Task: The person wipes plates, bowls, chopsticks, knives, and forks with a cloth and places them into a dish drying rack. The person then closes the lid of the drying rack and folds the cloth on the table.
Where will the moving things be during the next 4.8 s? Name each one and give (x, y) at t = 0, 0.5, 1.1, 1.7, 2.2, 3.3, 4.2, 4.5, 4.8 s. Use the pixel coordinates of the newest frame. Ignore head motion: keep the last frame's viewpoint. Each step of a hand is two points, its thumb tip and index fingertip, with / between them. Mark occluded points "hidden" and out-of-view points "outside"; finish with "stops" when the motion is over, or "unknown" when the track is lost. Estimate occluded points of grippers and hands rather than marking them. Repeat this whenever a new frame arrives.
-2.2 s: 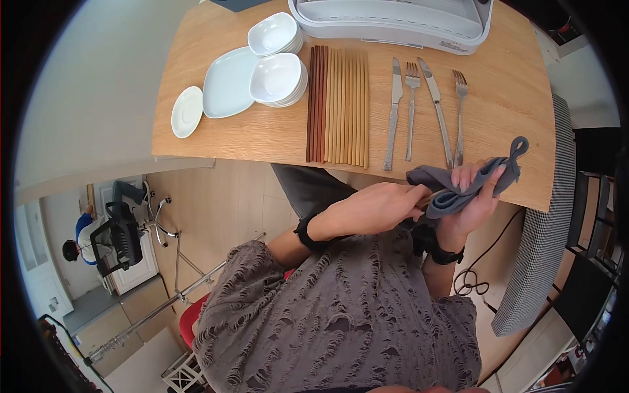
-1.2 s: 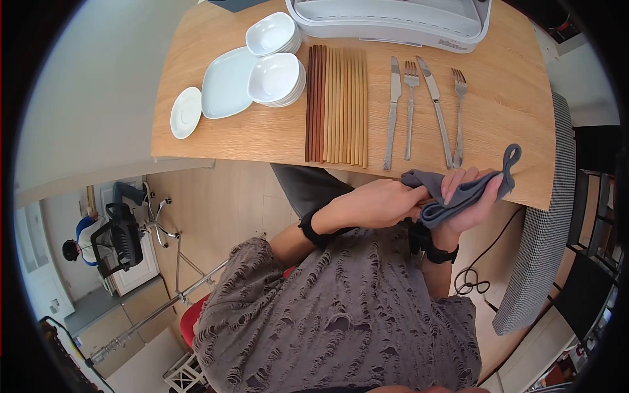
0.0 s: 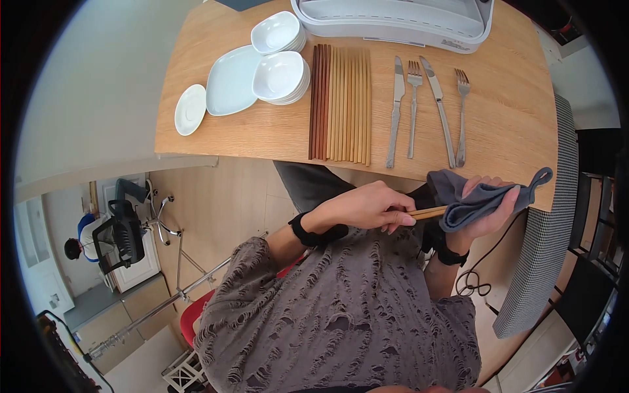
gray cloth: (478, 199) (490, 201) (498, 204) (506, 213) (506, 211) (493, 197) (492, 195) (447, 176) (459, 197)
light wooden chopsticks: (457, 207) (432, 201) (390, 2) (397, 15) (398, 21) stops
light wooden chopsticks: (368, 107) (368, 107) (368, 107) (368, 107) (368, 107) (384, 97) (438, 83) (490, 162) (492, 187)
left hand: (413, 223)/(403, 222) (369, 203)/(358, 204) (307, 8)/(306, 11) (341, 10)/(337, 11) (335, 17)/(333, 16) (376, 135)/(362, 142) (397, 170)/(393, 171) (433, 196)/(435, 185) (431, 213)/(440, 202)
right hand: (516, 191)/(498, 191) (524, 201)/(514, 187) (534, 206)/(527, 189) (538, 214)/(529, 196) (537, 210)/(529, 193) (516, 187)/(507, 176) (518, 199)/(501, 164) (483, 192)/(455, 161) (498, 187)/(472, 179)

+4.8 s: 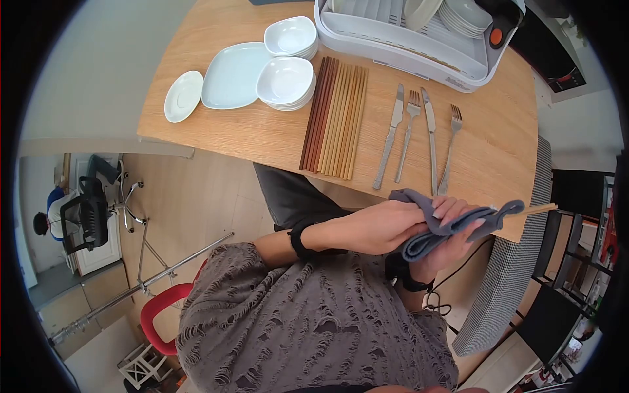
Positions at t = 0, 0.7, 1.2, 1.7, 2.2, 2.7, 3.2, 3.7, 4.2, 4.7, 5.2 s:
gray cloth: (448, 224) (457, 226) (450, 226) (464, 224) (471, 222) (475, 222) (471, 221) (475, 224) (471, 229) stops
light wooden chopsticks: (477, 218) (481, 221) (479, 225) (460, 226) (447, 218) (441, 215) (439, 212) (427, 164) (420, 52) (418, 48) (416, 47)
left hand: (421, 235)/(429, 227) (428, 239)/(435, 229) (424, 229)/(422, 221) (406, 224)/(404, 222) (396, 210)/(396, 206) (387, 205)/(386, 202) (387, 203)/(385, 202) (373, 153)/(371, 149) (364, 39)/(364, 39) (363, 30)/(370, 28) (375, 57)/(373, 49)
right hand: (483, 219)/(461, 210) (490, 224)/(463, 212) (482, 226)/(456, 210) (501, 230)/(489, 214) (508, 228)/(504, 213) (511, 228)/(507, 214) (504, 233)/(501, 213) (513, 235)/(508, 213) (505, 234)/(500, 216) stops

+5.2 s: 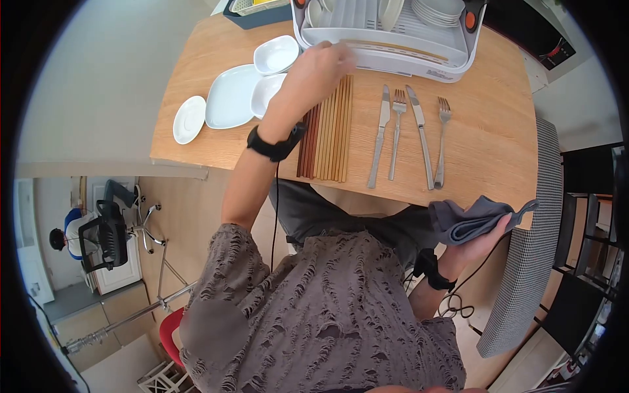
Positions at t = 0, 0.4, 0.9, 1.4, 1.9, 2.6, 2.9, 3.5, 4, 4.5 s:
gray cloth: (472, 219) (463, 210) (461, 214) (458, 214) (456, 214) (429, 196) (422, 203) (424, 200) (455, 201) (467, 204)
light wooden chopsticks: (346, 129) (350, 127) (360, 125) (360, 123) (368, 133) (434, 183) (445, 191) (456, 187) (427, 205) (422, 210)
left hand: (347, 63)/(345, 56) (349, 164)/(337, 164) (356, 163)/(341, 166) (356, 163)/(343, 167) (339, 167)/(332, 167) (376, 202)/(384, 202) (387, 220)/(393, 219) (393, 224)/(388, 218) (374, 212)/(375, 212) (368, 214)/(369, 211)
right hand: (508, 219)/(499, 205) (499, 205)/(487, 195) (492, 208)/(482, 196) (491, 208)/(480, 195) (488, 207)/(475, 193) (470, 206)/(451, 180) (449, 195)/(429, 183) (454, 193)/(429, 186) (495, 194)/(478, 183) (507, 203)/(494, 191)

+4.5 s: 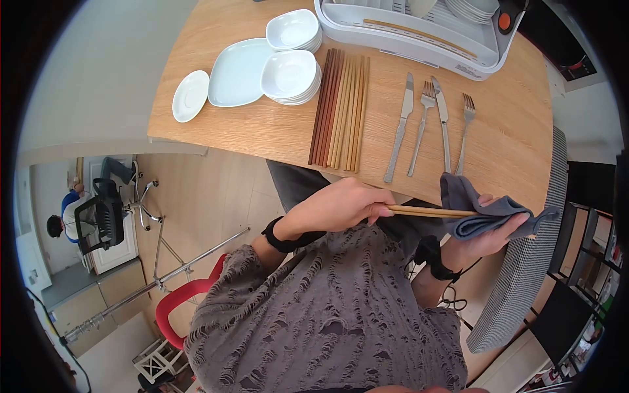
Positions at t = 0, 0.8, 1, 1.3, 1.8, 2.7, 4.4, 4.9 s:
gray cloth: (486, 212) (492, 216) (492, 217) (496, 222) (487, 228) (485, 226) (476, 219) (476, 219)
light wooden chopsticks: (440, 212) (438, 212) (437, 211) (422, 143) (415, 29) (420, 34) stops
light wooden chopsticks: (358, 114) (358, 114) (358, 114) (358, 114) (358, 114) (358, 114) (373, 102) (375, 102)
left hand: (387, 214)/(387, 210) (386, 208)/(386, 202) (381, 206)/(382, 198) (348, 129)/(351, 120) (339, 21)/(348, 17) (364, 24)/(363, 18) (362, 140)/(344, 140) (366, 138)/(343, 140)
right hand: (525, 218)/(513, 203) (530, 223)/(524, 204) (531, 224)/(527, 208) (535, 234)/(531, 215) (520, 233)/(514, 217) (518, 229)/(512, 213) (513, 218)/(501, 207) (511, 216)/(500, 206)

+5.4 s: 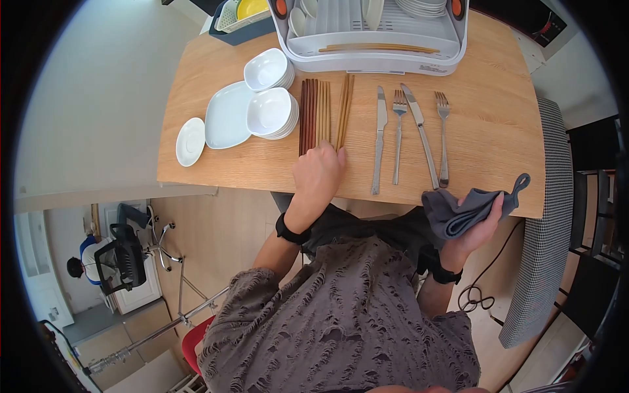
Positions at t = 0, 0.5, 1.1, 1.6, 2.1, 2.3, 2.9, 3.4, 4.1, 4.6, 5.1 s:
gray cloth: (466, 211) (460, 210) (426, 203) (451, 214) (449, 210) (441, 211) (443, 209) (443, 208) (449, 201) (484, 212) (486, 223)
light wooden chopsticks: (344, 118) (343, 122) (415, 202) (435, 220) (434, 217) (444, 208) (450, 202) (468, 199) (426, 209) (381, 73) (392, 47)
left hand: (343, 152)/(327, 159) (330, 159)/(316, 163) (399, 218)/(394, 211) (412, 242)/(412, 225) (413, 239)/(408, 223) (413, 238)/(405, 221) (399, 235)/(402, 223) (410, 223)/(402, 215) (392, 223)/(389, 219) (302, 88)/(312, 82) (338, 48)/(339, 45)
right hand: (503, 199)/(487, 193) (497, 199)/(482, 186) (463, 197)/(443, 178) (506, 202)/(477, 205) (503, 186)/(480, 190) (482, 191)/(459, 191) (484, 188)/(461, 190) (475, 196)/(446, 194) (486, 196)/(466, 188) (521, 211)/(511, 194) (520, 222)/(512, 205)

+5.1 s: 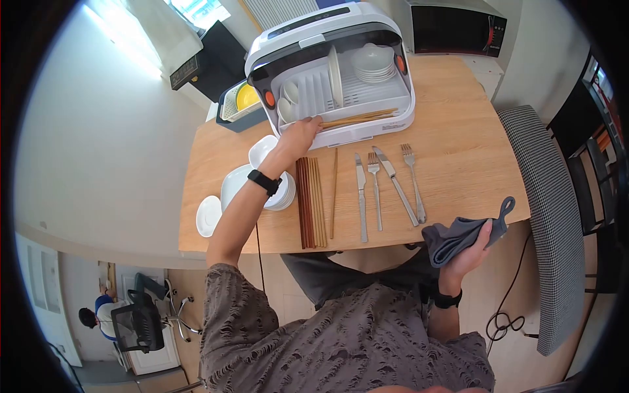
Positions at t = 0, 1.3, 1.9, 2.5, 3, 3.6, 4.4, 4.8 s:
gray cloth: (462, 238) (442, 230) (441, 231) (436, 231) (430, 232) (409, 233) (429, 226) (428, 225)
light wooden chopsticks: (320, 201) (329, 191) (332, 188) (337, 184) (329, 186) (410, 224) (409, 231) (406, 236)
left hand: (316, 129)/(317, 126) (332, 218)/(321, 211) (335, 212)/(326, 215) (334, 208)/(326, 209) (324, 215)/(314, 217) (369, 254)/(367, 248) (363, 255)/(363, 252) (363, 254)/(363, 254)
right hand: (492, 225)/(482, 215) (471, 209)/(461, 204) (470, 211)/(459, 207) (463, 207)/(450, 206) (457, 207)/(445, 206) (431, 213)/(413, 212) (466, 215)/(444, 197) (445, 208)/(434, 208)

